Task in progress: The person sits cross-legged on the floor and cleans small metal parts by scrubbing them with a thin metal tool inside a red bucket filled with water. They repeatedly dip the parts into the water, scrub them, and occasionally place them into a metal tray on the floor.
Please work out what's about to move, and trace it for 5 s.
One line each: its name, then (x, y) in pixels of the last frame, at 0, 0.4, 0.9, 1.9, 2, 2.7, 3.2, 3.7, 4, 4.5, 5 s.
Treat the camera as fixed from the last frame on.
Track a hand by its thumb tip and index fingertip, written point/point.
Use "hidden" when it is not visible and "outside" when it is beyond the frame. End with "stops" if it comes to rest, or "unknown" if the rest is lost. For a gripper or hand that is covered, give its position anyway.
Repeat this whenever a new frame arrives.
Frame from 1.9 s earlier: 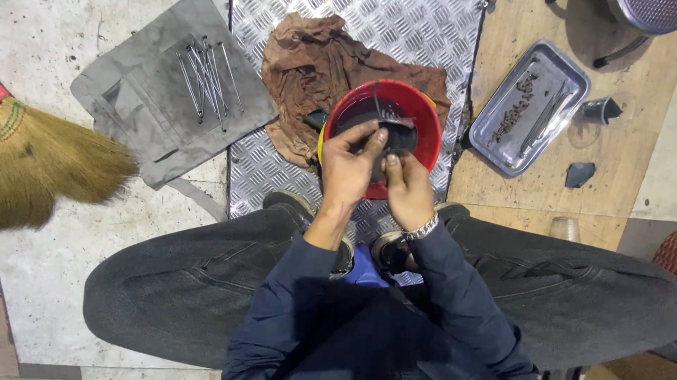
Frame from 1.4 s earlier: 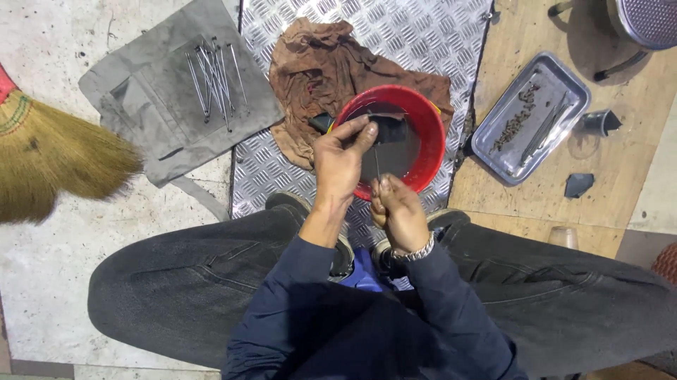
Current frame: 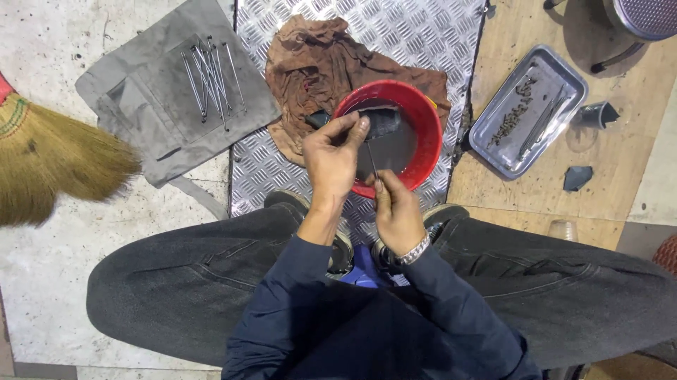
thin metal spoke: (370, 156) (373, 155) (363, 136) (360, 134) (361, 156) (407, 129) (389, 143) (373, 150) (373, 147) (372, 141) (371, 135)
black sandpaper strip with reddish back: (380, 119) (383, 122) (381, 123) (384, 126) (374, 123) (319, 95) (248, 98) (247, 111) stops
dark gray sandpaper piece: (317, 119) (317, 119) (317, 119) (317, 119) (317, 119) (317, 119) (317, 119) (315, 106) (394, 107) (383, 155) (413, 165)
left hand: (366, 122)/(357, 115) (371, 126)/(362, 119) (366, 126)/(358, 120) (363, 128)/(356, 123) (355, 125)/(349, 120) (300, 104)/(303, 104) (277, 117)/(279, 110) (298, 109)/(293, 109) (361, 119)/(353, 117) (349, 151)/(350, 146) (359, 157)/(363, 151)
right hand: (379, 184)/(365, 184) (378, 178)/(374, 171) (370, 170)/(372, 161) (368, 166)/(370, 159) (367, 183)/(368, 177) (396, 158)/(394, 150) (378, 152)/(379, 139) (379, 149)/(373, 144) (378, 140)/(374, 135) (381, 155)/(385, 145) (388, 179)/(384, 171)

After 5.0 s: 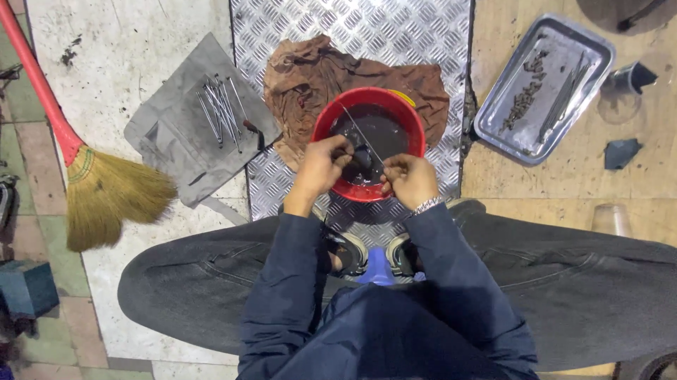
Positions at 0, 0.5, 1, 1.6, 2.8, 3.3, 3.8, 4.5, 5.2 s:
thin metal spoke: (363, 137) (359, 127) (350, 124) (354, 124) (355, 153) (354, 135) (363, 175) (361, 129) (363, 174)
dark gray sandpaper piece: (361, 159) (375, 139) (376, 135) (369, 140) (327, 129) (346, 142) (331, 137) (355, 151) (337, 148)
left hand: (349, 159)/(352, 153) (360, 147)/(352, 132) (355, 137)/(351, 132) (362, 140)/(356, 138) (346, 122)/(348, 125) (360, 135)/(360, 135) (352, 125)/(351, 130) (372, 137)/(371, 138) (361, 130)/(360, 134)
right hand: (384, 177)/(381, 170) (375, 163)/(375, 161) (368, 162)/(366, 161) (368, 161)/(365, 168) (371, 172)/(365, 185) (368, 157)/(361, 166) (380, 197)/(376, 214) (373, 162)/(378, 170) (374, 210)/(372, 225)

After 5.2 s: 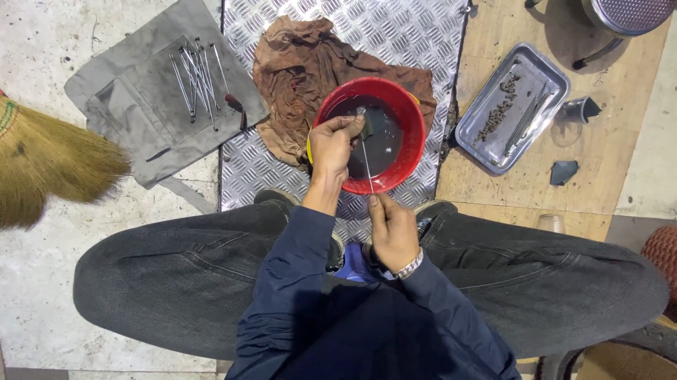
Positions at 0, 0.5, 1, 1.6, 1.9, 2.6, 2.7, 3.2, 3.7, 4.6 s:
thin metal spoke: (366, 161) (362, 115) (362, 148) (367, 141) (363, 119) (368, 156) (364, 149) (360, 120) (368, 160) (357, 149)
dark gray sandpaper piece: (365, 126) (374, 128) (365, 127) (367, 122) (371, 130) (367, 116) (363, 111) (370, 126) (364, 125) (358, 122)
right hand: (375, 198)/(369, 213) (373, 149)/(367, 169) (368, 181)/(366, 201) (378, 169)/(371, 191) (371, 153)/(366, 173) (379, 184)/(378, 206) (378, 173)/(379, 196) (375, 143)/(380, 160) (378, 198)/(374, 224) (363, 182)/(363, 184)

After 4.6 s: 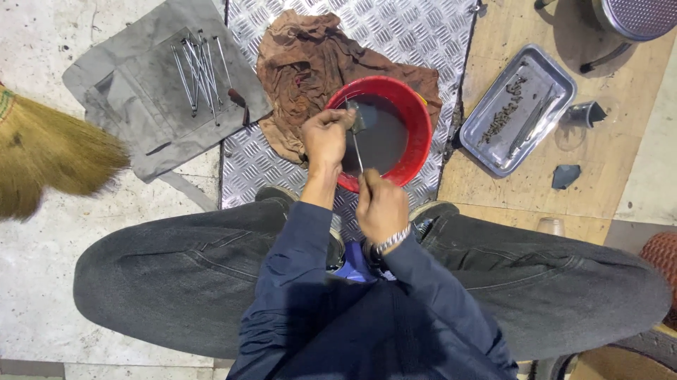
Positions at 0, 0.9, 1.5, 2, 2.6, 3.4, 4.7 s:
thin metal spoke: (357, 146) (371, 115) (363, 142) (366, 134) (368, 154) (366, 146) hidden
dark gray sandpaper piece: (358, 117) (378, 123) (363, 112) (369, 117) (366, 119) (362, 99) (353, 117)
left hand: (353, 110)/(349, 109) (375, 121)/(373, 122) (360, 107)/(358, 111) (365, 111)/(364, 116) (363, 116)/(360, 116) (353, 97)/(353, 105) (350, 130)/(346, 119)
right hand: (363, 179)/(362, 182) (380, 150)/(370, 158) (371, 167)/(366, 172) (376, 168)/(369, 172) (373, 185)/(374, 187) (382, 177)/(374, 188) (359, 159)/(360, 146)

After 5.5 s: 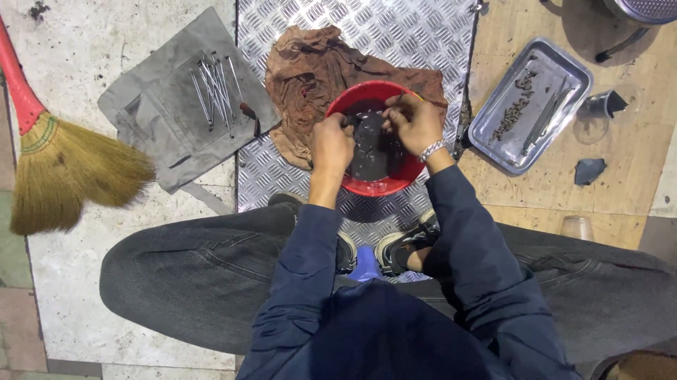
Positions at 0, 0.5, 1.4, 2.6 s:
thin metal spoke: (389, 127) (395, 112) (388, 118) (370, 153)
dark gray sandpaper piece: (352, 123) (363, 130) (378, 131) (370, 113)
left hand: (349, 129)/(347, 125) (357, 129)/(358, 121) (376, 136)/(372, 127) (360, 110)/(361, 112)
right hand: (387, 115)/(385, 105) (391, 102)/(395, 95) (386, 105)/(391, 98) (378, 183)/(369, 189)

